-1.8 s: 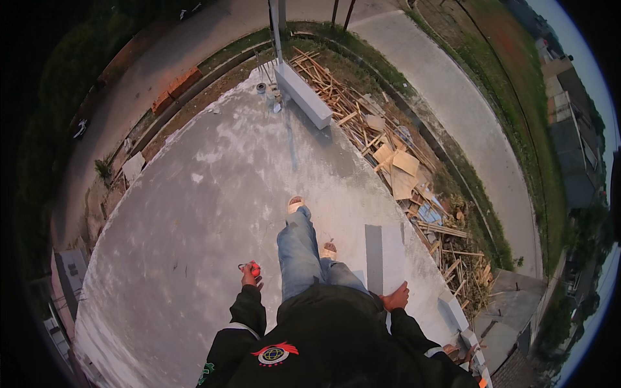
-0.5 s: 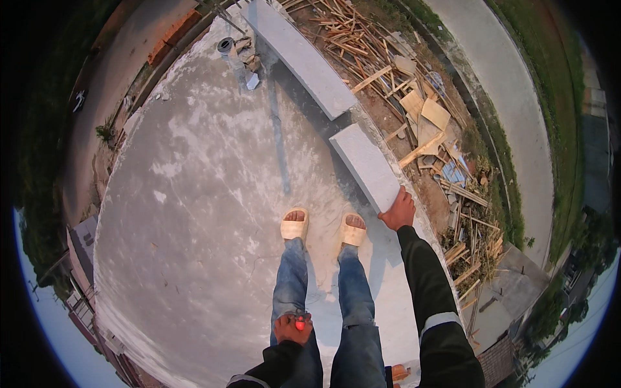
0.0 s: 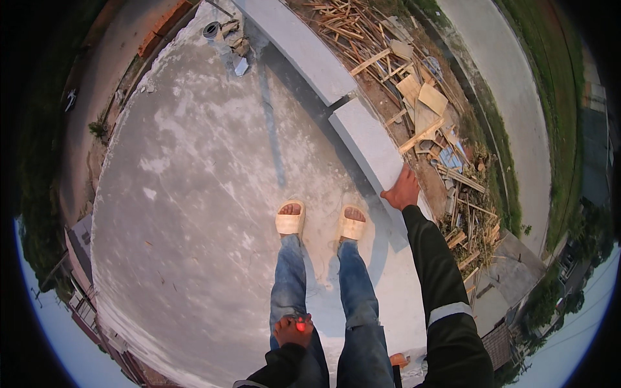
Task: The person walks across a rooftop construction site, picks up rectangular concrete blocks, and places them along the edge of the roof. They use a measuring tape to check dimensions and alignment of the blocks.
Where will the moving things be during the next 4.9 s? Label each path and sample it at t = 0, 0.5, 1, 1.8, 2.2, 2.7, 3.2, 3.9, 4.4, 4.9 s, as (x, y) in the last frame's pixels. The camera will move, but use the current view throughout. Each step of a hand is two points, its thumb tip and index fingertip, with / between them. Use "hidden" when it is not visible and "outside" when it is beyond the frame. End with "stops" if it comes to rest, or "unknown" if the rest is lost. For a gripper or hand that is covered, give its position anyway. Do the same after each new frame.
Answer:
light grey concrete block: (369, 147) (373, 141) (368, 139) (367, 135) (367, 135) (388, 160) stops
red and black tape measure: (301, 325) (300, 324) (300, 325) (297, 327) (297, 325) (293, 324) (280, 320) (277, 321) (296, 314) (292, 305)
small grey stone chip: hidden hidden hidden hidden hidden (380, 242) (408, 247) (429, 224) (429, 226) hidden
left hand: (310, 322)/(297, 323) (309, 324)/(300, 322) (311, 325)/(299, 323) (308, 325)/(294, 324) (309, 325)/(295, 322) (304, 324)/(291, 321) (294, 321)/(278, 316) (293, 321)/(277, 317) (307, 315)/(291, 310) (303, 310)/(291, 307)
right hand: (385, 193)/(407, 164) (393, 188)/(413, 160) (389, 185)/(409, 156) (385, 182)/(407, 156) (383, 180)/(404, 157) (374, 245)/(379, 239) (403, 246)/(412, 244) (422, 221)/(428, 219) (427, 223)/(438, 219) (343, 325)/(343, 313)

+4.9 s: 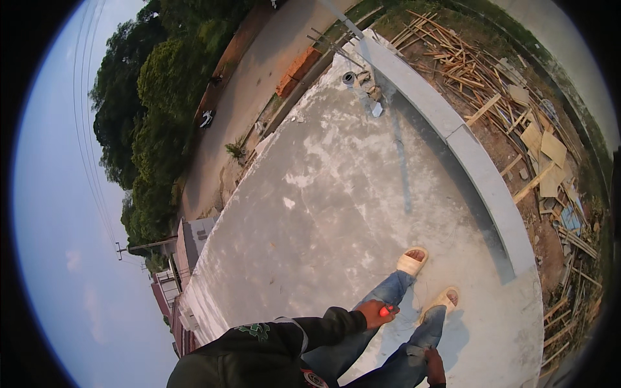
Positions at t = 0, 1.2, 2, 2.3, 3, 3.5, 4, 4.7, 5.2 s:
red and black tape measure: (385, 311) (471, 222) (474, 232) (469, 233) (472, 225) (491, 232) stops
left hand: (393, 317)/(384, 314) (471, 233)/(470, 221) (477, 243)/(468, 236) (471, 239)/(463, 231) (471, 232)/(471, 221) (488, 239)/(489, 228) (490, 240)/(492, 228) stops
right hand: (422, 351)/(428, 343) (509, 271)/(516, 264) (502, 265)/(505, 257) (513, 263)/(524, 254) (511, 258)/(525, 249) (532, 261)/(540, 247) (533, 262)/(543, 246) (520, 257)/(538, 245) (514, 251)/(544, 240)

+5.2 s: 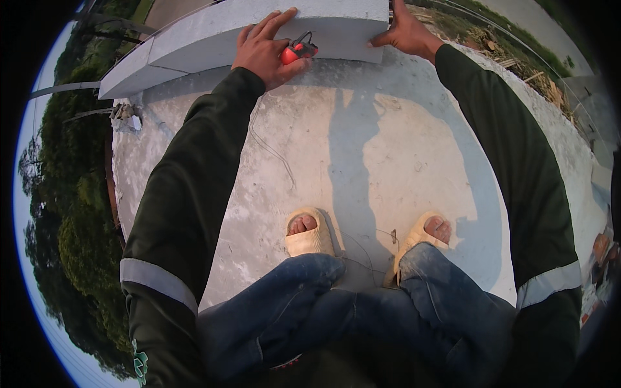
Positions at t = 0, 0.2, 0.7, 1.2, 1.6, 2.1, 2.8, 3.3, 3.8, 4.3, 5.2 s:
red and black tape measure: (295, 53) (302, 53) (319, 53) (322, 55) (321, 58) (312, 60) (308, 61) (310, 61) (310, 61) (302, 61) (240, 29)
small grey stone chip: hidden hidden hidden hidden hidden (463, 91) (444, 89) (444, 89) (445, 87) hidden hidden
left hand: (303, 61)/(295, 48) (310, 63)/(297, 51) (322, 66)/(310, 59) (327, 67)/(313, 58) (325, 69)/(311, 61) (318, 69)/(308, 59) (313, 69)/(304, 59) (314, 70)/(307, 59) (317, 70)/(307, 59) (307, 67)/(301, 56) (246, 35)/(240, 26)
right hand: (369, 43)/outside (375, 43)/outside (381, 44)/outside (383, 48)/(390, 0) (434, 90)/(426, 60) (463, 95)/(461, 80) (444, 94)/(443, 84) (444, 93)/(443, 82) (447, 94)/(444, 79) (439, 97)/(439, 88) (357, 42)/outside

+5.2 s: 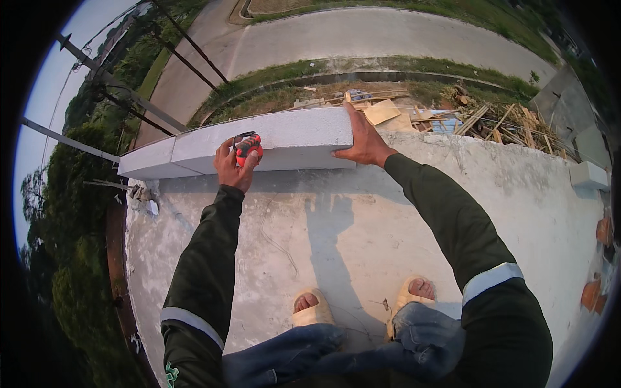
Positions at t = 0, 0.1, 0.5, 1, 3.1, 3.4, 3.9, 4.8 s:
light grey concrete block: (267, 140) (263, 143) (261, 174) (263, 182) (307, 224) (308, 224) (310, 223) (304, 221)
red and black tape measure: (248, 148) (243, 147) (226, 148) (231, 153) (308, 191) (307, 191) (304, 187) (296, 184)
left hand: (254, 154)/(248, 145) (249, 153)/(244, 143) (230, 147)/(228, 139) (231, 150)/(231, 144) (317, 196)/(307, 196) (317, 196)/(306, 196) (313, 194)/(309, 190) (299, 185)/(300, 177)
right hand: (334, 155)/(347, 103) (335, 161)/(348, 108) (328, 206)/(339, 155) (330, 218)/(333, 170) (369, 219)/(365, 187) (373, 219)/(372, 198) (371, 214)/(373, 202) (364, 217)/(373, 206)

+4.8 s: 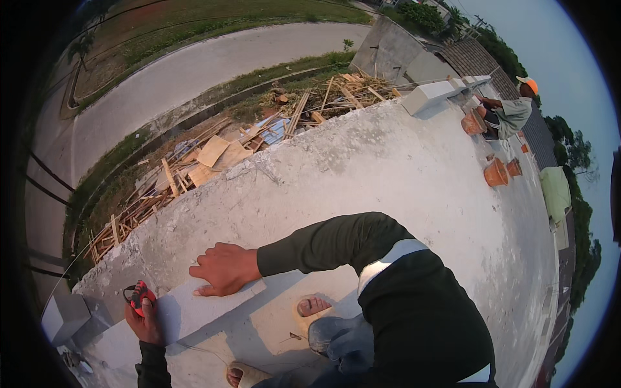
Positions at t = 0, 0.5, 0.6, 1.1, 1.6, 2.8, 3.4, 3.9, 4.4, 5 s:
light grey concrete block: (177, 315) (182, 310) (183, 311) (181, 310) (176, 315) (167, 321) (167, 322) (164, 322) (163, 322) (175, 317)
red and black tape measure: (141, 297) (137, 300) (138, 301) (137, 300) (140, 298) (153, 290) (153, 289) (154, 288) (154, 286) (144, 296)
left hand: (142, 297)/(141, 287) (141, 302)/(139, 288) (141, 304)/(138, 290) (139, 299)/(139, 290) (144, 297)/(141, 285) (161, 292)/(157, 299) (161, 291)/(155, 296) (162, 290)/(157, 292) (163, 288)/(156, 293) (147, 295)/(147, 290)
right hand: (203, 294)/(207, 276) (203, 297)/(205, 278) (202, 297)/(204, 278) (201, 296)/(204, 278) (203, 294)/(206, 275) (209, 286)/(207, 267) (208, 286)/(206, 267) (210, 285)/(205, 266) (211, 284)/(205, 266) (204, 293)/(208, 274)

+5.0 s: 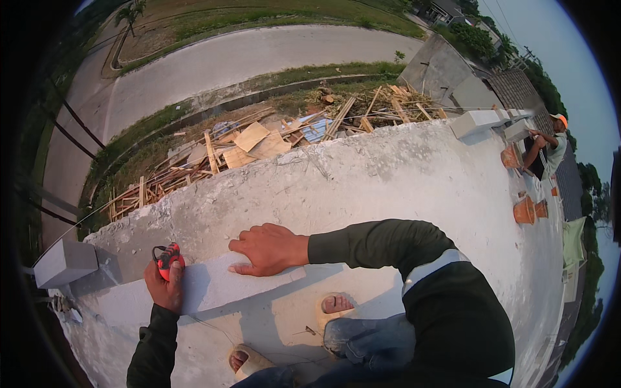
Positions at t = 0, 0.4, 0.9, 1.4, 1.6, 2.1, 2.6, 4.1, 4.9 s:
light grey concrete block: (199, 288) (201, 288) (201, 286) (202, 286) (201, 286) (204, 284) (203, 285) (202, 284) (184, 286)
red and black tape measure: (170, 261) (168, 262) (167, 261) (167, 261) (166, 260) (166, 261) (165, 261) (166, 261) (183, 254)
left hand: (174, 261)/(174, 256) (172, 262)/(171, 256) (172, 260)/(170, 253) (171, 261)/(169, 254) (170, 260)/(171, 253) (169, 260)/(170, 253) (169, 260)/(169, 251) (172, 258)/(170, 251) (193, 257)/(184, 262)

